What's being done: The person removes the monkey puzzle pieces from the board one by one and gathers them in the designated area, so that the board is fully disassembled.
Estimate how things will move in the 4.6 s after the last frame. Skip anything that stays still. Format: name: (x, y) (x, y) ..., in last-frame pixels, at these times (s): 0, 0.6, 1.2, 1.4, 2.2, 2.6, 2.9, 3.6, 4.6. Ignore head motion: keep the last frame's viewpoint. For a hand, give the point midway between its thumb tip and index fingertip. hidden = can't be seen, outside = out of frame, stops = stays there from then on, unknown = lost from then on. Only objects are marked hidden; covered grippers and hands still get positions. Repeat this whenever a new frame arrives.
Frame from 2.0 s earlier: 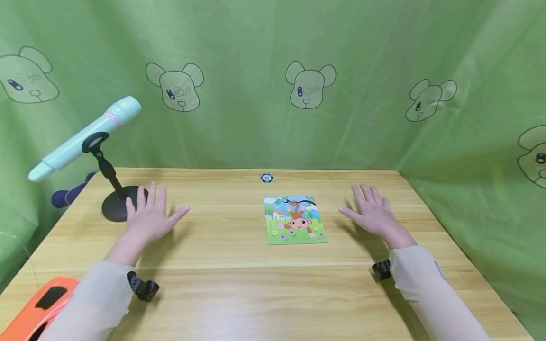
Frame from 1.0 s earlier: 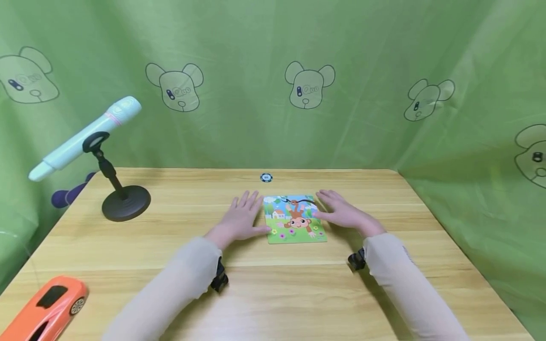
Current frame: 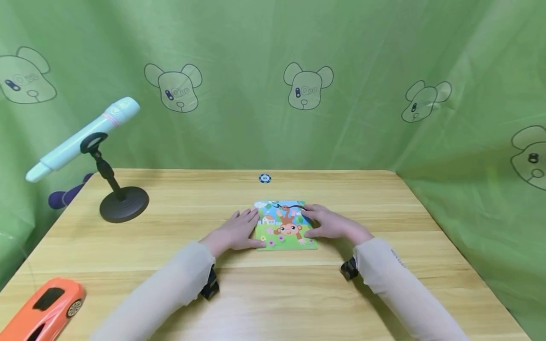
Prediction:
monkey puzzle board: (285, 225) (265, 238) (254, 248) stops
cloud and leaves puzzle piece: (267, 209) (267, 209) (267, 209) (267, 209) (267, 209) (267, 209) (267, 209) (236, 232) (236, 229)
left hand: (277, 227) (255, 239) unknown
right hand: (315, 221) (297, 233) (291, 242) (290, 242) (272, 232) (251, 231) (246, 233) stops

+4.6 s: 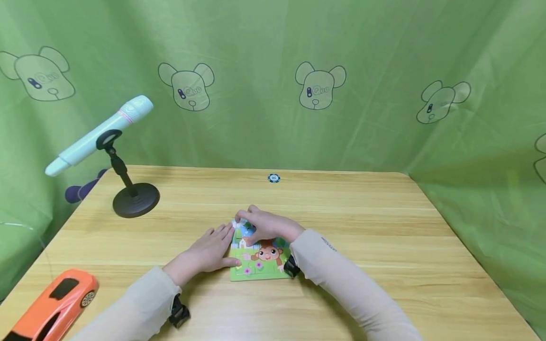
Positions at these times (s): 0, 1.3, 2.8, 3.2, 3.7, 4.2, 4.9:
cloud and leaves puzzle piece: (245, 228) (267, 216) (318, 218) stops
right hand: (254, 232) (287, 212) (333, 210) (333, 210) (319, 207) (287, 221) (266, 231)

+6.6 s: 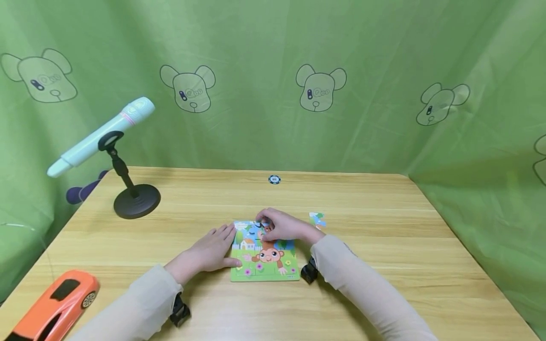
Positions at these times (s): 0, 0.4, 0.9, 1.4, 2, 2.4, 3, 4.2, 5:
monkey tail puzzle piece: (262, 229) (263, 228) (277, 221) (322, 212) (350, 220) (355, 220) stops
right hand: (271, 228) (275, 222) (296, 213) (337, 205) (365, 211) (368, 213) (368, 211) (302, 226) (289, 240)

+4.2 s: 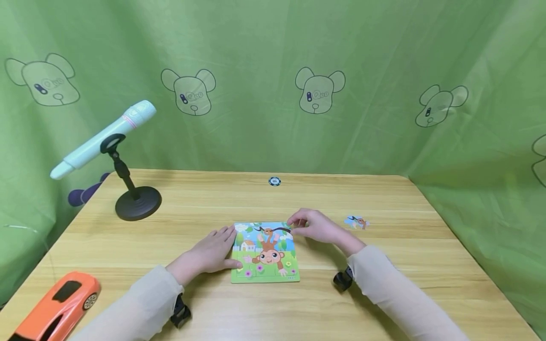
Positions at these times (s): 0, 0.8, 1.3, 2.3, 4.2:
tree branch puzzle piece: (282, 233) (282, 233) (281, 234) (282, 231) (393, 221)
right hand: (302, 227) (289, 241) (290, 239) (288, 232) (406, 215)

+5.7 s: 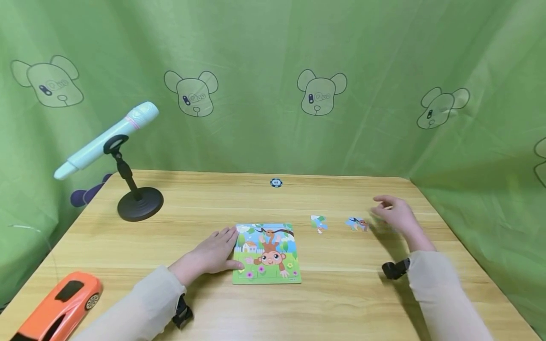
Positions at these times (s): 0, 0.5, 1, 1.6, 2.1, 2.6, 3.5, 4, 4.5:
house and fence puzzle piece: (249, 251) (249, 251) (249, 251) (249, 251) (249, 250) (250, 249) (253, 247) (284, 238) (322, 245)
right hand: (384, 203) (326, 210) (284, 235) (267, 249) (266, 251) (267, 247) (272, 240) (303, 230) (339, 237)

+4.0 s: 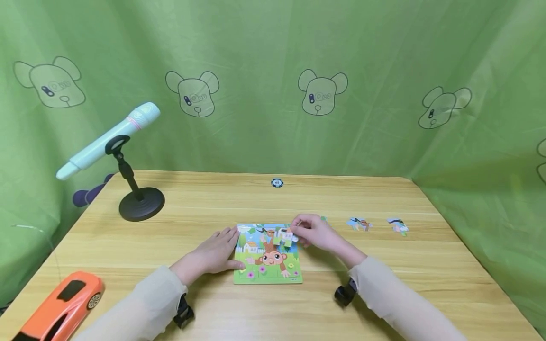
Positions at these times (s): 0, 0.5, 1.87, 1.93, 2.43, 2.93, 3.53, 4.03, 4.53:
house and fence puzzle piece: (285, 238) (323, 245) (327, 257) (327, 257) (327, 257) hidden hidden hidden hidden
right hand: (304, 230) (341, 237) (340, 242) (337, 241) (303, 240) (282, 246) (281, 248) (283, 242) (286, 231)

